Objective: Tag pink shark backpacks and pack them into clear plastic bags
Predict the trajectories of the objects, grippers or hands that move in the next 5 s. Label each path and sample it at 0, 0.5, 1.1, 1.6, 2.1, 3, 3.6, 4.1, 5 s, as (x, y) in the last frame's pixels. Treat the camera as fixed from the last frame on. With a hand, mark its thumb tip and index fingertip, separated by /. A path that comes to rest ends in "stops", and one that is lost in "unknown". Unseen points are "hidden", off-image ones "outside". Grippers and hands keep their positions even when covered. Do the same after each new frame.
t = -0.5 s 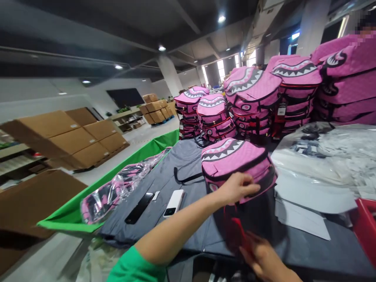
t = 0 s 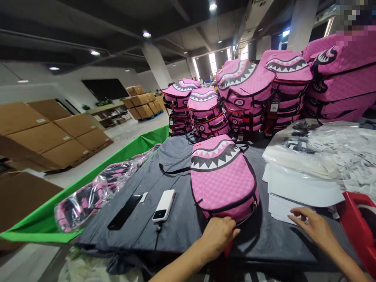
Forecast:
pink shark backpack: (223, 179) (223, 180) (223, 180) (223, 180) (223, 180) (223, 180) (223, 180) (223, 182) (219, 168)
white translucent wrapping sheet: (291, 210) (291, 210) (282, 206) (264, 257) (231, 245) (252, 244) (241, 228) (239, 232) (229, 210)
black and red hang tags: (226, 249) (226, 249) (226, 249) (226, 249) (226, 249) (226, 249) (226, 249) (226, 249) (197, 245)
left hand: (234, 231)/(231, 232) (278, 265)/(274, 245) (290, 220)/(280, 213) (266, 276)/(269, 265) (212, 226)/(213, 240) (240, 238)/(237, 234) (235, 235)/(235, 233) (233, 237)/(230, 232) (211, 211)/(214, 206)
right hand: (289, 216)/(292, 216) (285, 210)/(289, 213) (284, 207)/(286, 212) (270, 245)/(264, 239) (243, 230)/(241, 221) (257, 228)/(262, 224) (258, 215)/(255, 211) (253, 222)/(252, 224) (243, 197)/(238, 193)

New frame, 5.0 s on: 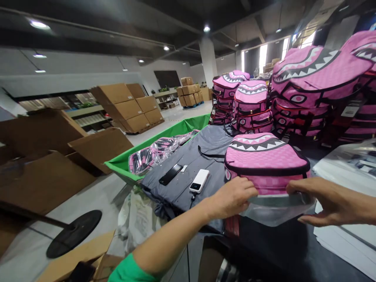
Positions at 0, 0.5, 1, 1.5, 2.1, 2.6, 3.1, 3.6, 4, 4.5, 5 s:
pink shark backpack: (266, 164) (268, 169) (265, 169) (265, 171) (266, 172) (266, 174) (265, 172) (265, 174) (265, 178) (264, 177) (263, 175)
white translucent wrapping sheet: (276, 209) (281, 194) (275, 212) (268, 215) (272, 217) (269, 222) (271, 224) (272, 229) (273, 233) (286, 230) (286, 225)
black and red hang tags: (232, 227) hidden hidden hidden (233, 249) stops
left hand: (251, 202)/(256, 200) (258, 188)/(267, 185) (254, 201)/(252, 204) (249, 200)/(248, 207) (254, 214)/(255, 217) (262, 228)/(255, 223) (260, 227)/(261, 224) (261, 228)/(258, 229) (256, 237)/(256, 235) (280, 234)/(272, 228) (277, 239)/(269, 233)
right hand: (297, 203)/(290, 196) (300, 190)/(293, 192) (294, 210)/(292, 214) (288, 219)/(279, 218) (290, 217)/(281, 216) (286, 219)/(282, 222) unknown

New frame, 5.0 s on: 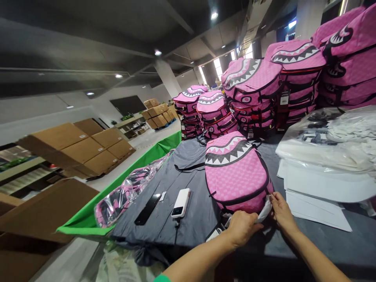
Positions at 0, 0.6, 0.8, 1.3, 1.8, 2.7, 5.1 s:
pink shark backpack: (236, 172) (239, 172) (240, 173) (240, 172) (235, 171) (239, 172) (244, 173)
white translucent wrapping sheet: (264, 211) (252, 217) (259, 218) (272, 216) (273, 204) (273, 208) (264, 213)
left hand: (261, 227)/(254, 225) (234, 217)/(240, 215) (259, 230)/(254, 207) (276, 210)/(273, 227) (268, 214)/(269, 222) (279, 232)/(272, 224) (226, 177)/(211, 169)
right hand: (272, 195)/(272, 202) (263, 211)/(263, 213) (265, 210)/(260, 207) (282, 214)/(273, 206) outside (296, 232)/(296, 241) (274, 202)/(276, 201)

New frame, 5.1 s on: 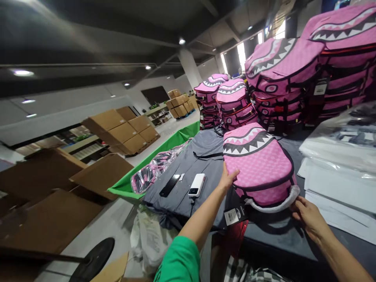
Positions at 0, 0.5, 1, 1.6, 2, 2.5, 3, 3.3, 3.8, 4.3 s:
pink shark backpack: (258, 166) (234, 155) (247, 166) stops
white translucent wrapping sheet: (276, 207) (211, 185) (185, 200) stops
black and red hang tags: (235, 217) (262, 243) (270, 231) hidden hidden hidden hidden hidden hidden hidden
right hand: (289, 198)/(291, 197) (233, 154)/(231, 131) (266, 208)/(265, 205) (233, 216)/(238, 213) (233, 217)/(230, 214) (239, 215)/(235, 215) (237, 211)/(243, 220) (247, 225)/(232, 219) (241, 216)/(233, 212) (244, 216)/(235, 215)

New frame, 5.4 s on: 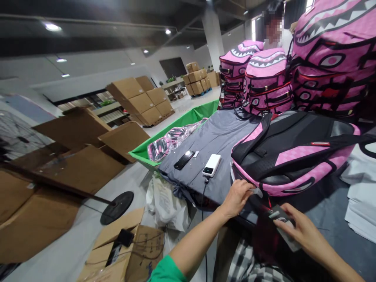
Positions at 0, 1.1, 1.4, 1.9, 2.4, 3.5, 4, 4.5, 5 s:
white translucent wrapping sheet: hidden outside outside outside outside (321, 258) (321, 249) (322, 241) (281, 211)
black and red hang tags: (285, 227) (278, 212) (278, 212) (278, 212) (278, 212) (278, 212) (283, 216) (278, 236) (294, 243)
left hand: (252, 189)/(256, 188) (261, 197)/(257, 187) (334, 257)/(336, 243) (326, 254)/(329, 253) (325, 250)/(327, 251) (317, 247)/(304, 237) (276, 202)/(268, 195) (281, 211)/(278, 211) (295, 231)/(283, 218)
right hand: (276, 218)/(278, 220) outside outside outside outside unknown

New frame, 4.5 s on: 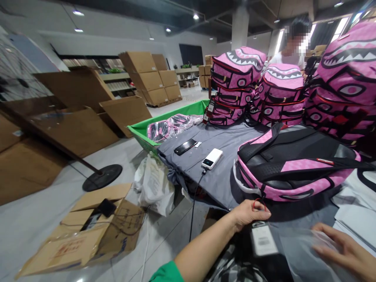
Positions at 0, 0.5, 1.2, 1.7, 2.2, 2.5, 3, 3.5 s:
white translucent wrapping sheet: (305, 251) (271, 217) (262, 207) (263, 206) (251, 198) (254, 198) (260, 199) (256, 198)
black and red hang tags: (263, 239) (274, 249) (271, 241) (271, 235) (265, 235) (260, 236) (265, 237) (261, 234)
left hand: (273, 216)/(267, 217) (279, 239)/(269, 225) (261, 200)/(257, 202) (265, 199)/(259, 196) unknown
right hand: (305, 242)/(306, 245) (269, 200)/(267, 207) (266, 203)/(265, 202) (272, 197)/(272, 192) (262, 196)/(256, 195) (266, 212)/(256, 203) (263, 204)/(263, 198) (262, 195)/(263, 200)

